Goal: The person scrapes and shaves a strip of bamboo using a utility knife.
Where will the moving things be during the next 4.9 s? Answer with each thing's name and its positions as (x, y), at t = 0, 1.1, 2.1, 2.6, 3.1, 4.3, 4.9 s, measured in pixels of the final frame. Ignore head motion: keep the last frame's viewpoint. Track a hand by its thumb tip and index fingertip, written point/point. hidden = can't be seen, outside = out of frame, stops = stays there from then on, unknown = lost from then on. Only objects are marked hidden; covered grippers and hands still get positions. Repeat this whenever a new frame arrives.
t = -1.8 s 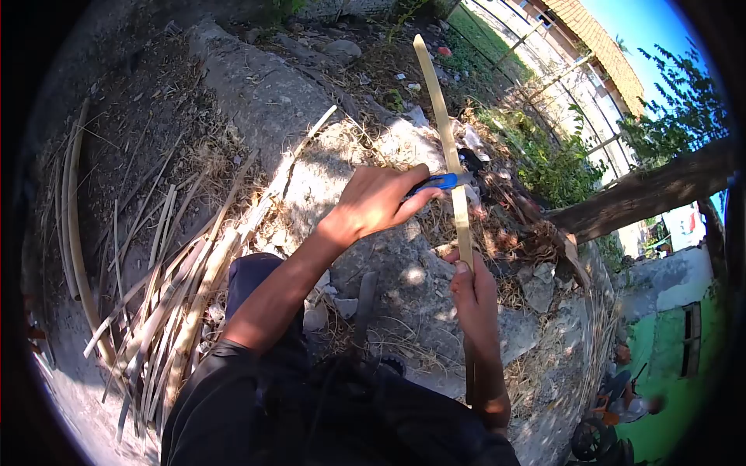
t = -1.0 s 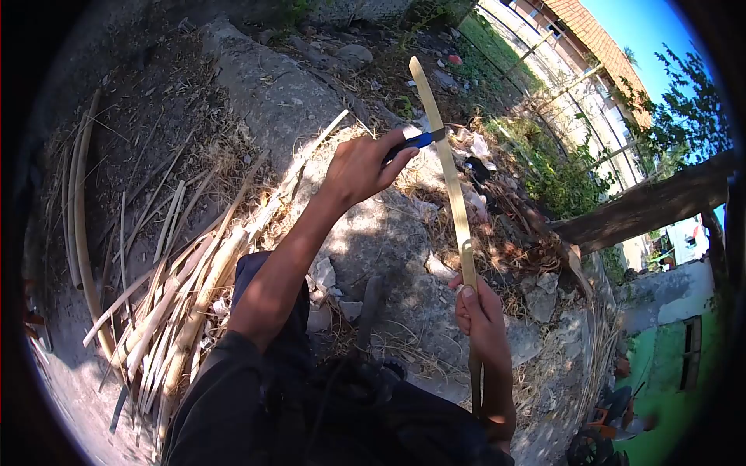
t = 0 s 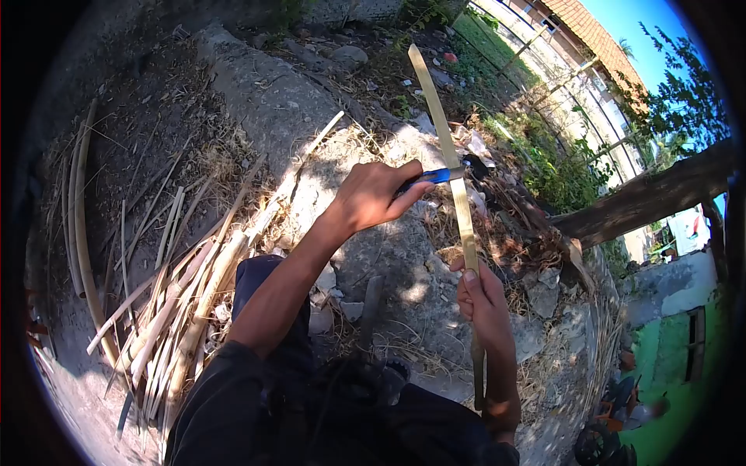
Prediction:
long flat bamboo strip: (463, 210) (451, 219) (439, 231) (441, 219) (445, 214) (417, 175) (451, 153)
blue utility knife: (429, 178) (400, 134) (372, 114) (373, 104) (338, 99) (366, 116) (428, 182)
left hand: (427, 185)/(413, 177) (397, 142)/(383, 143) (370, 120)/(359, 124) (373, 117)/(361, 121) (333, 105)/(335, 132) (362, 120)/(356, 140) (424, 193)/(406, 186)
right hand: (468, 271)/(453, 268) (457, 288)/(443, 287) (452, 310)/(437, 308) (452, 298)/(437, 295) (454, 306)/(436, 291) (436, 275)/(420, 272) (460, 204)/(440, 205)

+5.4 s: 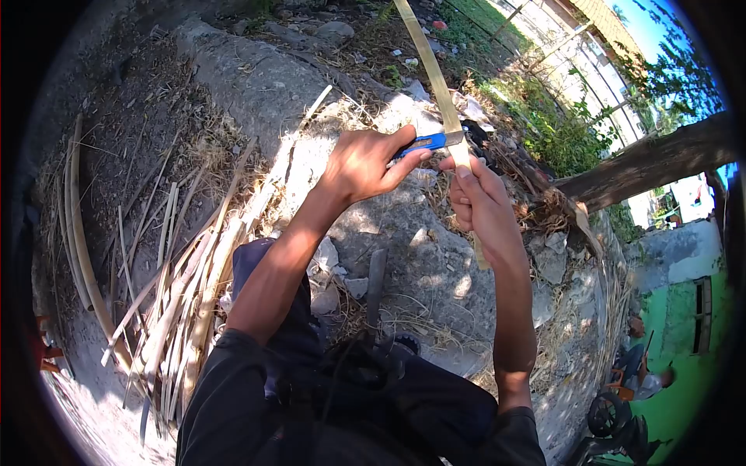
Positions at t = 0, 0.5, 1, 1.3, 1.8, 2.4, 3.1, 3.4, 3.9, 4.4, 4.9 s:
long flat bamboo strip: (448, 111) (443, 109) (434, 113) (439, 111) (440, 112) (437, 111) (432, 117) (438, 116) (429, 126) (435, 120) (427, 126)
blue utility knife: (427, 143) (424, 136) (405, 114) (413, 120) (422, 136) (419, 137) (404, 119) (425, 157) (388, 103) (417, 142) (384, 102)
left hand: (423, 152)/(402, 149) (422, 148)/(403, 141) (404, 124)/(386, 124) (414, 130)/(394, 131) (418, 147)/(401, 146) (414, 142)/(396, 140) (403, 128)/(385, 131) (423, 161)/(407, 155) (393, 110)/(376, 120) (414, 147)/(397, 152) (388, 108)/(377, 118)
right hand: (460, 170)/(441, 172) (461, 177)/(443, 179) (455, 188)/(441, 193) (462, 184)/(448, 187) (463, 195)/(448, 198) (463, 197)/(450, 205) (465, 206)/(451, 214) (469, 203)/(455, 210) (467, 223)/(453, 230) (465, 210)/(453, 217) (469, 237)/(456, 243)

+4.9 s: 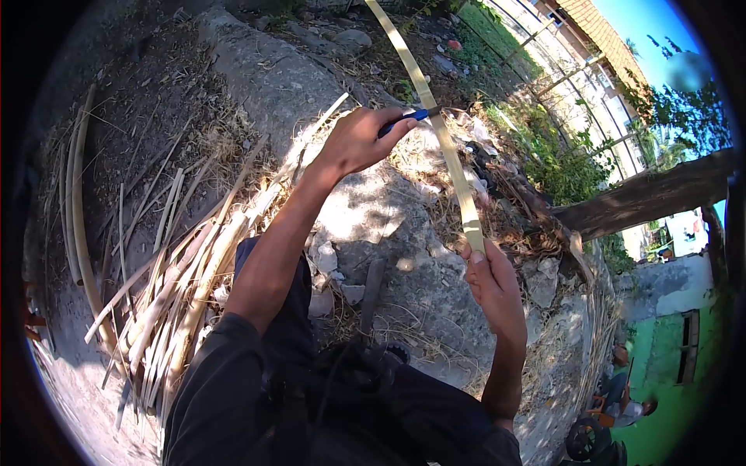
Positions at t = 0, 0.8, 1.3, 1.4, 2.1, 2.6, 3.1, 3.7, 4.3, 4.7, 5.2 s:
long flat bamboo strip: (448, 146) (455, 152) (445, 158) (451, 152) (458, 157) (454, 170) (443, 166) (449, 161) stops
blue utility knife: (409, 118) (425, 143) (402, 114) (419, 140) (425, 141) (408, 116) (391, 101) (408, 111) (406, 100) (409, 103) (401, 97)
left hand: (413, 124)/(399, 132) (424, 148)/(408, 154) (406, 120)/(389, 131) (419, 146)/(402, 154) (425, 147)/(407, 149) (409, 121)/(392, 124) (394, 108)/(377, 113) (410, 124)/(394, 123) (409, 108)/(393, 113) (415, 113)/(395, 117) (404, 104)/(385, 112)
right hand: (476, 251)/(463, 256) (481, 245)/(469, 250) (481, 262)/(471, 266) (480, 250)/(469, 253) (481, 252)/(469, 257) (476, 274)/(465, 278) (472, 280)/(461, 286) (474, 271)/(463, 273) stops

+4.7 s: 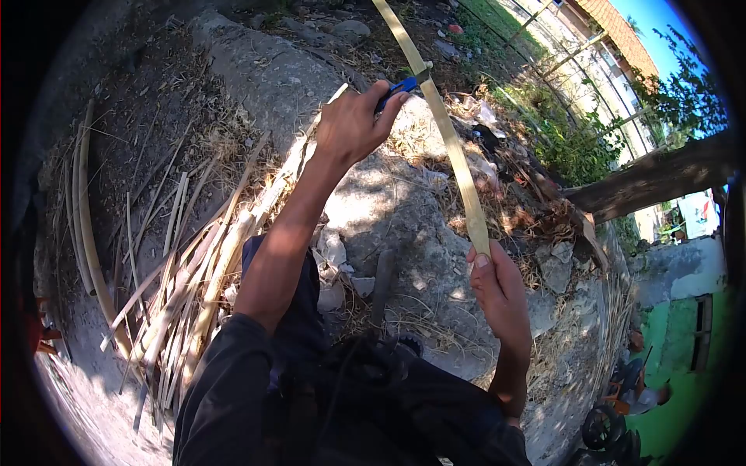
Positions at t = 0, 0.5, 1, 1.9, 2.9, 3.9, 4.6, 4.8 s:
blue utility knife: (402, 87) (394, 82) (401, 93) (433, 127) (408, 94) (395, 80) (410, 98) (436, 123)
left hand: (408, 98)/(389, 103) (397, 89)/(378, 100) (403, 102)/(387, 113) (432, 134)/(418, 136) (409, 102)/(394, 108) (399, 89)/(381, 96) (414, 107)/(400, 107) (433, 128)/(413, 131)
right hand: (481, 257)/(469, 259) (479, 258)/(466, 261) (482, 246)/(469, 250) (483, 240)/(471, 246) (482, 252)/(470, 257) (483, 257)/(471, 261) (478, 251)/(466, 259) (482, 245)/(471, 251)

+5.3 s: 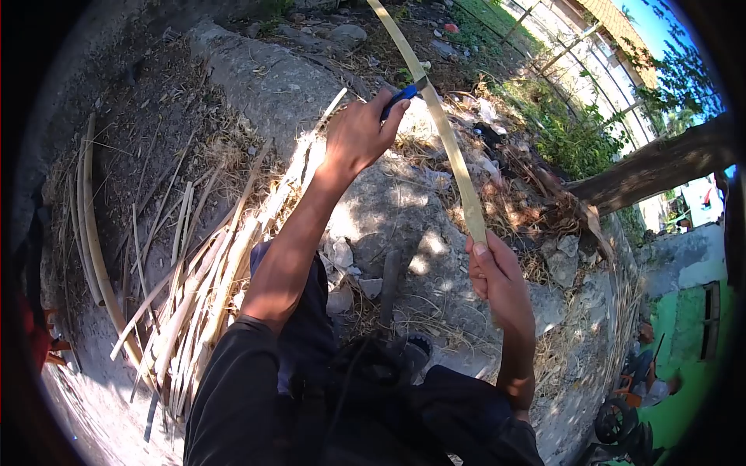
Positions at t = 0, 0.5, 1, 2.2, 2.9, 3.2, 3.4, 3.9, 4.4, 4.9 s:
long flat bamboo strip: (450, 141) (459, 141) (446, 144) (446, 148) (444, 144) (458, 143) (444, 148) (449, 133) (442, 124) (449, 122)
blue utility knife: (402, 96) (428, 119) (404, 100) (402, 98) (400, 94) (427, 119) (396, 100) (352, 76) (385, 97) (388, 103)
left hand: (407, 105)/(390, 114) (425, 121)/(409, 125) (410, 107)/(393, 114) (404, 104)/(392, 110) (406, 101)/(393, 108) (430, 129)/(416, 132) (399, 107)/(383, 118) (345, 82)/(355, 111) (373, 106)/(373, 129) (388, 114)/(375, 116)
right hand: (480, 243)/(468, 250) (482, 233)/(470, 241) (477, 244)/(465, 253) (475, 247)/(464, 254) (477, 244)/(466, 250) (481, 239)/(470, 245) (478, 254)/(467, 261) (480, 263)/(467, 268) (473, 264)/(461, 265) (485, 256)/(470, 253)

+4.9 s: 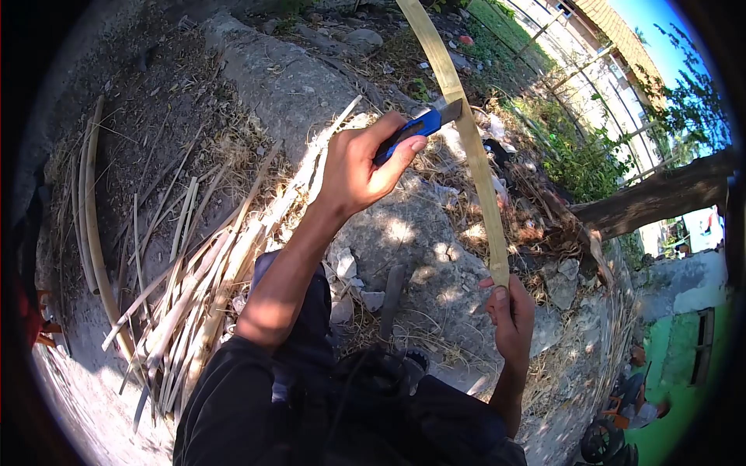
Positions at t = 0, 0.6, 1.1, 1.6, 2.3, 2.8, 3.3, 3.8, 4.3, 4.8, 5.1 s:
long flat bamboo strip: (474, 148) (461, 149) (471, 155) (450, 156) (496, 173) (485, 172) (474, 169) (473, 176) (473, 181) (482, 181) (476, 193)
blue utility knife: (420, 126) (393, 100) (417, 117) (404, 103) (455, 160) (445, 143) (437, 136) (455, 148) (420, 121) (450, 146) (423, 119)
left hand: (419, 138)/(404, 138) (400, 115)/(382, 125) (419, 130)/(399, 134) (410, 116)/(390, 129) (452, 174)/(435, 175) (445, 157)/(422, 162) (439, 147)/(418, 149) (455, 160)/(433, 163) (419, 130)/(397, 145) (449, 156)/(433, 157) (426, 129)/(408, 132)
right hand: (498, 286)/(483, 282) (494, 295)/(480, 293) (493, 289)/(480, 291) (483, 287)/(471, 294) (502, 263)/(486, 271) (493, 270)/(479, 279) (488, 279)/(477, 284) (491, 268)/(479, 274) (494, 289)/(483, 295) (499, 288)/(488, 296) (498, 294)/(488, 303)

